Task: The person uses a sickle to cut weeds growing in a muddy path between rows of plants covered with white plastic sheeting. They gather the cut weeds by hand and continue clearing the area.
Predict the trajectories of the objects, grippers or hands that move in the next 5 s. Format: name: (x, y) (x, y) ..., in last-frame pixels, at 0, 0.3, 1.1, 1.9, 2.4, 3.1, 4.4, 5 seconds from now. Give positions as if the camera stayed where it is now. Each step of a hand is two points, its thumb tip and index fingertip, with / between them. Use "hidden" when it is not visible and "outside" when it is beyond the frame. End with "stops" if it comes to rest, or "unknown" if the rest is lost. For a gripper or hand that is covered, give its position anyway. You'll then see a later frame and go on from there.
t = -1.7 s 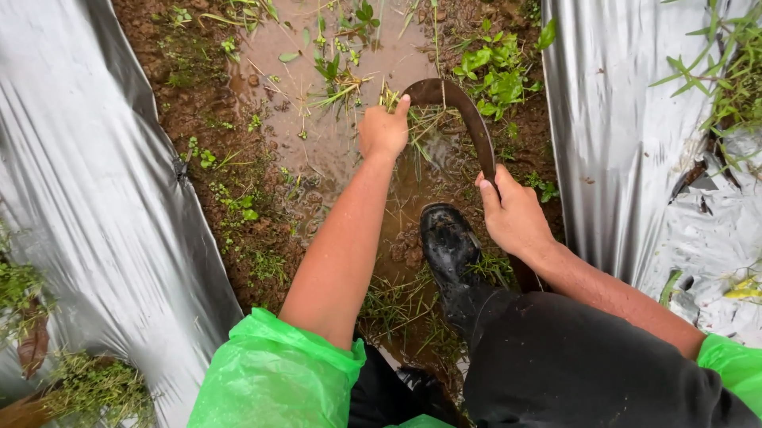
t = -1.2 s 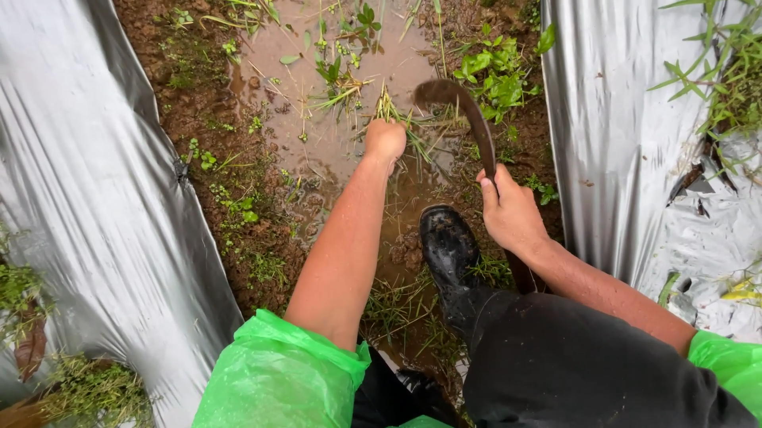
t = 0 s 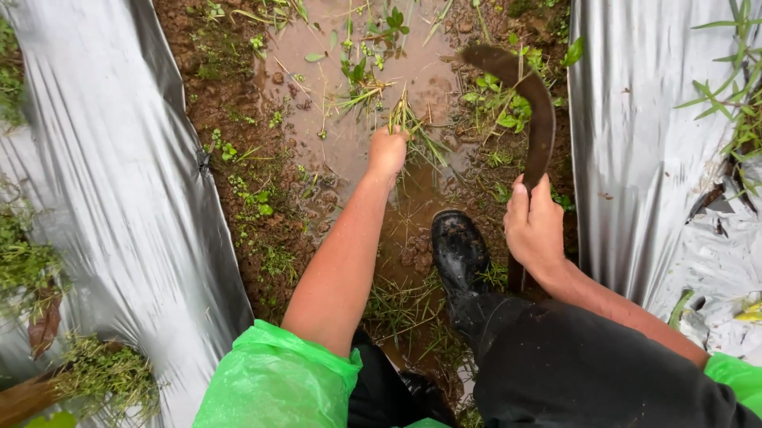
curved sickle with dark handle: (542, 131) (513, 140) (480, 152) (470, 127) (477, 119) (476, 120) (473, 119) (506, 78)
tuft of thin grass weeds: (407, 122) (400, 120) (397, 107) (399, 119) (405, 128) (429, 124) hidden hidden
left hand: (403, 133)/(412, 136) (387, 133)/(402, 141) (409, 94)/(384, 109) (392, 118)/(390, 133) (400, 135)/(397, 154) (411, 98)/(403, 118) (385, 103)/(381, 88) (369, 120)/(366, 104)
right hand: (522, 188)/(511, 193) (511, 194)/(501, 199) (489, 198)/(480, 203) (477, 170)/(464, 170) (480, 158)/(473, 166) (479, 166)/(471, 171) (481, 170)/(477, 174) (489, 140)/(477, 141)

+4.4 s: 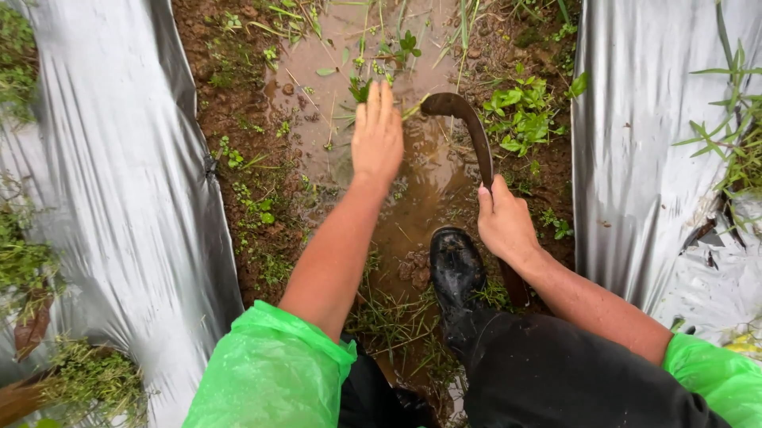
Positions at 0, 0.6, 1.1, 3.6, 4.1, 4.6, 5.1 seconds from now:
curved sickle with dark handle: (480, 143) (515, 107) (477, 145) hidden hidden hidden hidden
small grass weed sprig: (404, 115) (384, 124) (370, 149) hidden hidden hidden hidden
left hand: (393, 121)/(390, 106) (375, 135)/(373, 119) (380, 159)/(371, 152) unknown
right hand: (485, 192)/(480, 196) (495, 165)/(483, 165) (476, 193)/(472, 201) unknown

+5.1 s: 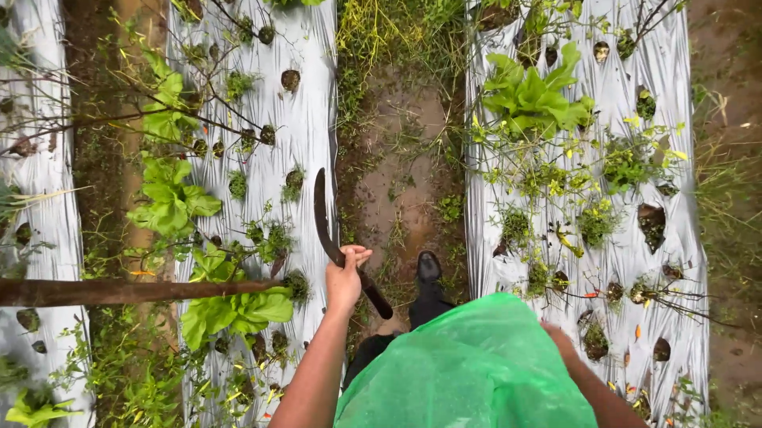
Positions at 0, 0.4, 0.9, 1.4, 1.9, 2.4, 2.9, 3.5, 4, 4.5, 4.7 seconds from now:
curved sickle with dark handle: (325, 238) (339, 223) (353, 197) (346, 192) (432, 212) (440, 174) (445, 121) (435, 100) (434, 110) (444, 139) (446, 148)
left hand: (351, 247)/(364, 252) (361, 229)/(378, 230) (368, 201)/(386, 205) (366, 192)/(368, 197) (325, 200)/(328, 205) (368, 169)/(371, 176) (406, 133)/(405, 144) (405, 129)/(405, 133) (418, 145)/(422, 140) (408, 152)/(408, 147) (414, 147)/(409, 141)
right hand: (532, 333)/(531, 319) (455, 252)/(448, 249) (385, 240)/(386, 222) (375, 230)/(378, 229) (425, 222)/(429, 229) (430, 179)/(438, 188) (441, 133)/(444, 139) (428, 118)/(436, 121) (435, 128)/(440, 123) (443, 159)/(446, 155) (440, 167)/(439, 168)

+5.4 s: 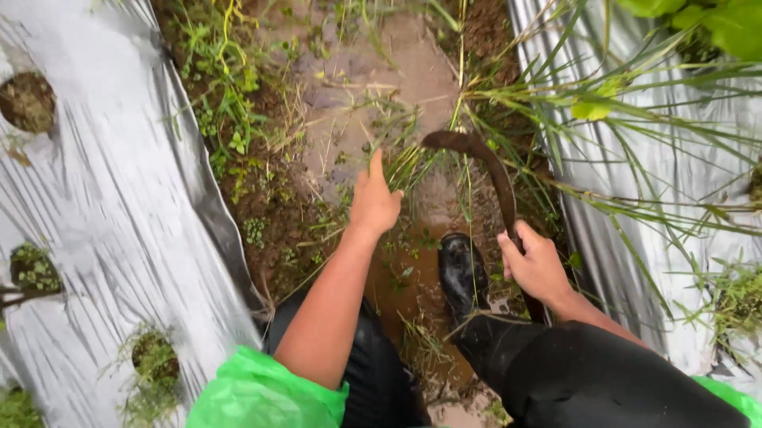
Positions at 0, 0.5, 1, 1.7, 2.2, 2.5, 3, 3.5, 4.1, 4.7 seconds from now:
curved sickle with dark handle: (502, 187) (512, 189) (506, 196) (505, 194) (502, 199) (506, 206) (514, 188) (513, 202) (553, 219) (522, 184)
bunch of long grass stalks: (438, 152) (438, 152) (438, 152) (419, 172) (423, 177) (436, 178) (426, 156) (438, 169) (433, 163) (452, 142)
left hand: (398, 193)/(377, 156) (410, 191)/(395, 183) (421, 192)/(406, 200) (413, 192)/(426, 203) (420, 192)/(423, 203) (431, 198)/(432, 215) (425, 191)/(409, 176) (425, 190)/(427, 210) (418, 190)/(425, 209) (451, 160)/(433, 164)
right hand: (505, 238)/(504, 256) (513, 232)/(505, 245) (509, 236)/(497, 235) (503, 233)/(496, 230) (502, 239)/(494, 240) (509, 244)/(499, 245) (509, 227)/(501, 228) (520, 235)/(507, 240) (554, 259)/(550, 256) (520, 218)/(516, 230)

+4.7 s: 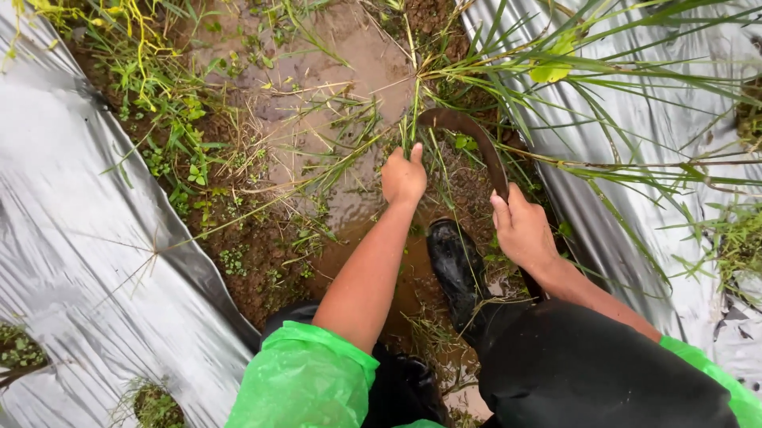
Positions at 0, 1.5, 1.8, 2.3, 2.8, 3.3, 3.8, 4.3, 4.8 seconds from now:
curved sickle with dark handle: (493, 160) (521, 171) (516, 189) (535, 231) (534, 176) (499, 163) (524, 182) (501, 148) (492, 144)
bunch of long grass stalks: (408, 131) (428, 143) (418, 142) (407, 135) (416, 138) (417, 139) (425, 144) (411, 111) (416, 114)
left hand: (417, 148)/(400, 154) (439, 167)/(435, 170) (428, 173)/(445, 184) (444, 208)/(448, 217) (428, 162)/(434, 161) (425, 158)/(443, 166) (436, 171)/(448, 182) (408, 135)/(402, 130) (417, 132)/(414, 136)
right hand: (496, 197)/(495, 209) (517, 210)/(507, 213) (522, 222)/(511, 226) (540, 272)/(542, 278) (530, 215)/(526, 222) (501, 197)/(495, 202) (528, 219)/(527, 223) (496, 190)/(488, 192) (490, 183)/(487, 184)

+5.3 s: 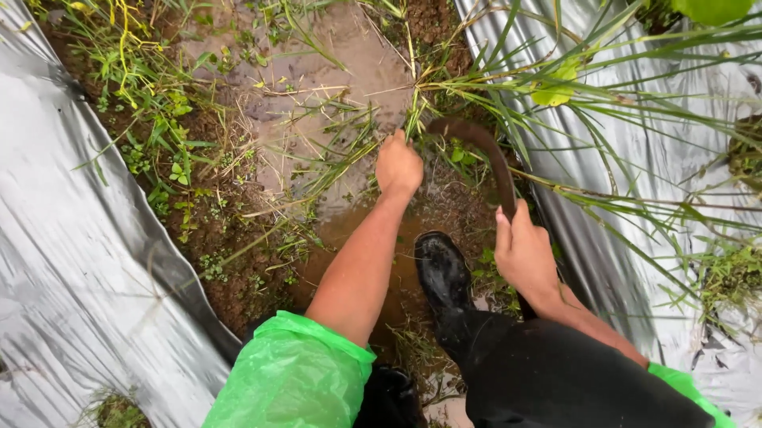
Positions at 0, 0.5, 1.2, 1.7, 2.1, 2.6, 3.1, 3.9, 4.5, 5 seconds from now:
curved sickle with dark handle: (501, 172) (470, 152) (522, 161) (488, 147) (460, 136) (452, 137) (454, 140) (497, 168) (492, 170) (477, 184)
bunch of long grass stalks: (411, 122) (415, 125) (413, 121) (403, 118) (404, 117) (404, 115) (405, 117) (433, 203) (405, 143) (395, 157)
left hand: (407, 144)/(402, 138) (411, 142)/(410, 146) (425, 131)/(407, 137) (409, 135)/(395, 135) (407, 131)/(404, 136) (405, 131)/(407, 133) (406, 136)/(408, 142) (437, 219)/(421, 216) (392, 158)/(390, 147) (388, 177)/(386, 162)
right hand: (502, 217)/(505, 210) (478, 193)/(482, 179) (520, 202)/(509, 209) (487, 187)/(483, 189) (470, 173)/(469, 167) (467, 173)/(473, 157) (472, 178)/(479, 164) (499, 211)/(495, 211) (487, 211)/(482, 215) (481, 216)/(475, 221)

